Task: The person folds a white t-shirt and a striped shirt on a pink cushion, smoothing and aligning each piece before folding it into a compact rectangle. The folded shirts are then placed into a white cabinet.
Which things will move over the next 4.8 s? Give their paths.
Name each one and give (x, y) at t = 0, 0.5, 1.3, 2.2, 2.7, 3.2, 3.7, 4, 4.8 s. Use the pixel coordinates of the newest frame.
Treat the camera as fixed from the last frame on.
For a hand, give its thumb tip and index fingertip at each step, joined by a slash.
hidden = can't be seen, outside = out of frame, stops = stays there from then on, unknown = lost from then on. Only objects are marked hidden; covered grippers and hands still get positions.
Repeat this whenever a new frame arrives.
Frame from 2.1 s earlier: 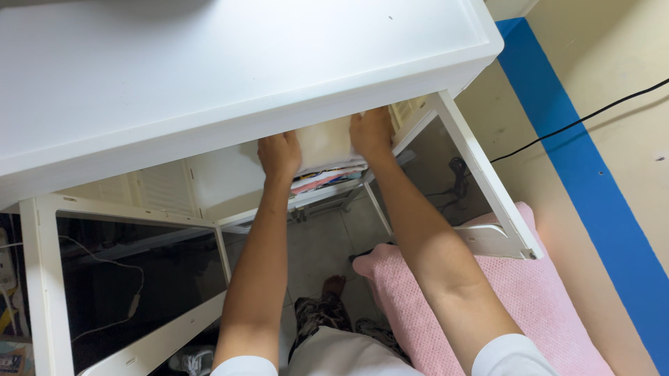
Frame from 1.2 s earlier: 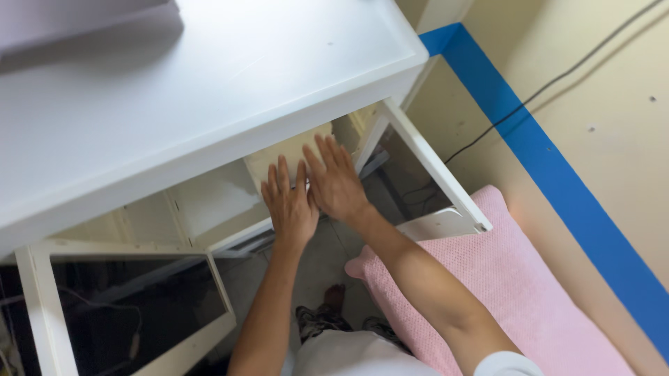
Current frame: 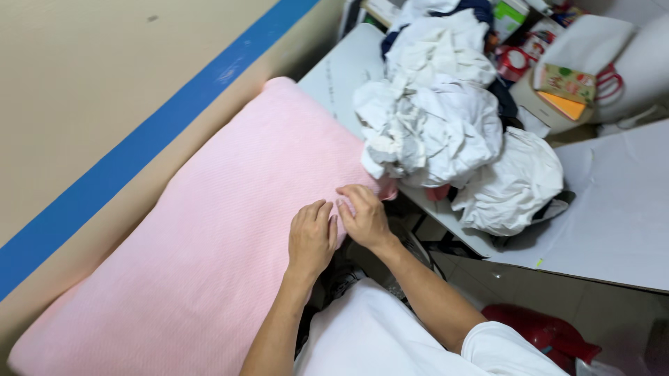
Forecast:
grey and white striped shirt: (406, 146) (406, 146) (341, 130) (197, 297) (177, 291) (188, 306) (193, 311) (180, 341) (181, 307)
left hand: (334, 218)/(330, 203) (404, 162)/(368, 136) (324, 114)/(325, 97) outside (135, 311)/(145, 293) (143, 337)/(148, 323) (100, 372)/(106, 353) outside outside/(71, 370)
right hand: (341, 202)/(340, 190) (413, 162)/(424, 141) (366, 179)/(370, 158) (243, 209)/(244, 203) (207, 203)/(208, 181) (223, 265)/(209, 274) (202, 254)/(198, 256) (174, 265)/(171, 254) (213, 239)/(211, 246)

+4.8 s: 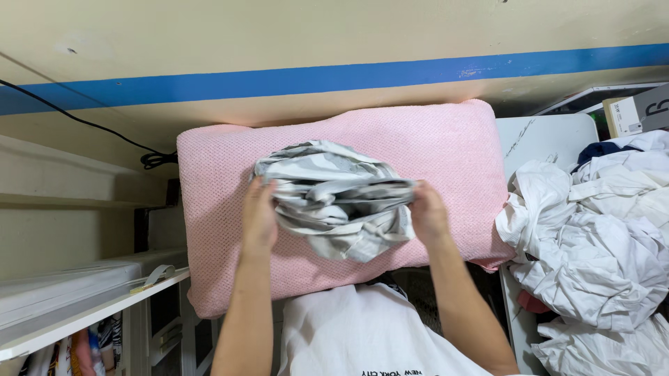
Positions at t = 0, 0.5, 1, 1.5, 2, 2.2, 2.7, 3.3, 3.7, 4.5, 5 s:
grey and white striped shirt: (337, 201) (337, 178) (342, 175) (323, 197) (315, 197) (315, 197) (323, 196) (316, 190) (319, 189) (313, 191) (317, 194)
left hand: (274, 178)/(278, 171) (268, 185)/(252, 180) (344, 186)/(339, 172) (238, 165)/(246, 161) (288, 205)/(272, 194) (274, 189)/(277, 190) (251, 184)/(255, 186) (325, 199)/(337, 207) (302, 185)/(310, 186) (332, 182)/(339, 192) (320, 171)/(330, 195)
right hand: (413, 186)/(407, 189) (419, 165)/(411, 165) (416, 189)/(414, 186) (359, 202)/(363, 183) (343, 219)/(359, 195) (360, 216)/(365, 195) (409, 180)/(415, 170) (343, 206)/(351, 202) (354, 178)/(352, 186) (363, 190)/(370, 177) (370, 205)/(360, 205)

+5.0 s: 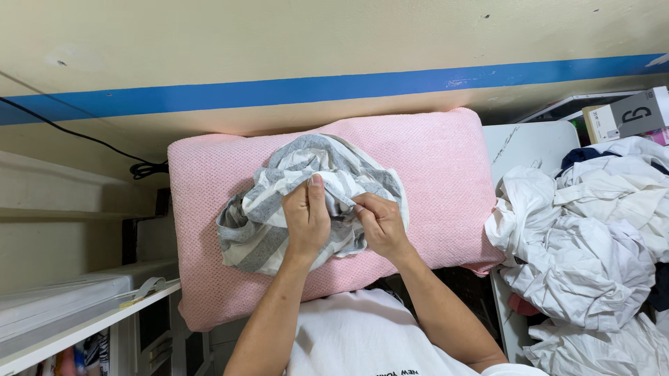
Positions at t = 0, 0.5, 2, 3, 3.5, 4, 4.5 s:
grey and white striped shirt: (311, 198) (322, 201) (360, 187) (351, 190) (339, 191) stops
left hand: (315, 176)/(324, 200) (296, 181)/(293, 171) (316, 212)/(311, 203) (285, 201)/(290, 196) (303, 174)/(307, 175) (319, 187)/(311, 181) (337, 200)/(338, 201)
right hand: (364, 209)/(354, 209) (382, 195)/(391, 203) (499, 144)/(503, 140) (434, 168)/(410, 153) (384, 184)/(403, 170) (392, 177)/(380, 178) (385, 174)/(380, 182)

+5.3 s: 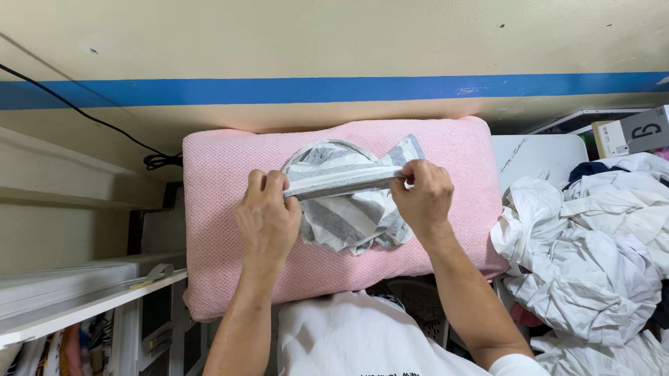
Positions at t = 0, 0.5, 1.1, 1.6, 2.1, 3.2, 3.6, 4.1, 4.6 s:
grey and white striped shirt: (347, 194) (326, 190) (287, 184) (282, 194) (334, 177) (345, 208) (346, 211) (296, 210) (296, 196)
left hand: (284, 191)/(282, 183) (251, 167)/(259, 157) (345, 159)/(332, 141) (344, 161)/(343, 158) (292, 210)/(288, 161) (291, 274)/(288, 242) (295, 158)/(278, 153) (159, 191)/(150, 192) (196, 174)/(170, 170)
right hand: (402, 174)/(407, 173) (387, 161)/(384, 143) (380, 206)/(376, 204) (398, 256)/(389, 245) (443, 176)/(449, 145) (407, 265)/(409, 246) (422, 174)/(441, 162) (441, 141)/(431, 143) (417, 148)/(429, 146)

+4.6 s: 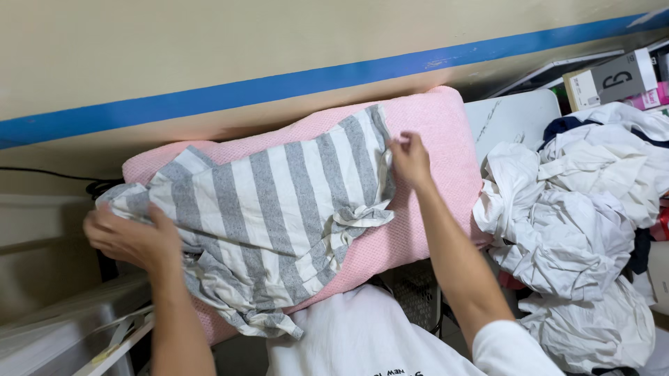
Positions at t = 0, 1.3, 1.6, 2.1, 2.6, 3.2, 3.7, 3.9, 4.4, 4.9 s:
grey and white striped shirt: (267, 214) (275, 216) (275, 221) (270, 216) (323, 215) (345, 205) (332, 204) (324, 207) (329, 198) (332, 198)
left hand: (148, 209)/(116, 211) (275, 291)/(279, 280) (270, 311)/(271, 303) (408, 147)/(387, 134) (361, 78)/(363, 78) (408, 80)/(415, 78) (301, 128)/(293, 114) (224, 163)/(181, 152) (172, 135)/(171, 149) (194, 160)/(156, 157)
right hand: (390, 140)/(404, 135) (434, 246)/(431, 236) (419, 259)/(410, 258) (398, 271)/(393, 275) (437, 273)/(434, 281) (457, 284)/(453, 292) (464, 207)/(467, 211) (418, 113)/(432, 120) (437, 102)/(434, 101) (423, 97)/(432, 102)

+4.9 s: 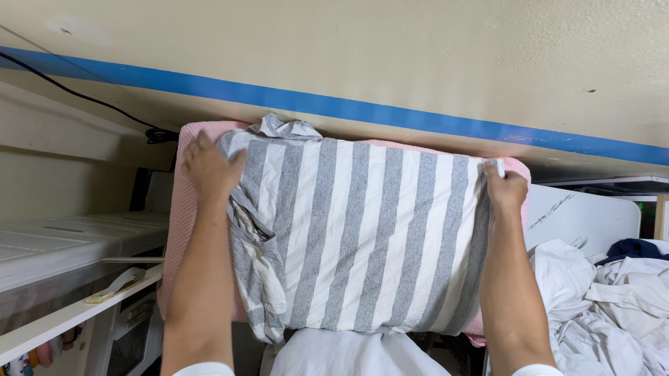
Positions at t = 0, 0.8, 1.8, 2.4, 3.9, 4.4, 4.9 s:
grey and white striped shirt: (355, 235) (350, 235) (322, 225) (337, 236) (329, 234) (330, 236) (334, 222)
left hand: (239, 147)/(206, 131) (259, 238)/(251, 240) (189, 296)/(188, 290) (309, 329)/(317, 318) (213, 145)/(205, 151) (346, 280)/(339, 245) (341, 299)/(338, 267)
right hand: (490, 168)/(497, 177) (478, 220)/(490, 228) (213, 153)/(207, 143) (378, 301)/(388, 292) (423, 187)/(439, 165) (407, 279)/(425, 256) (449, 312)/(479, 325)

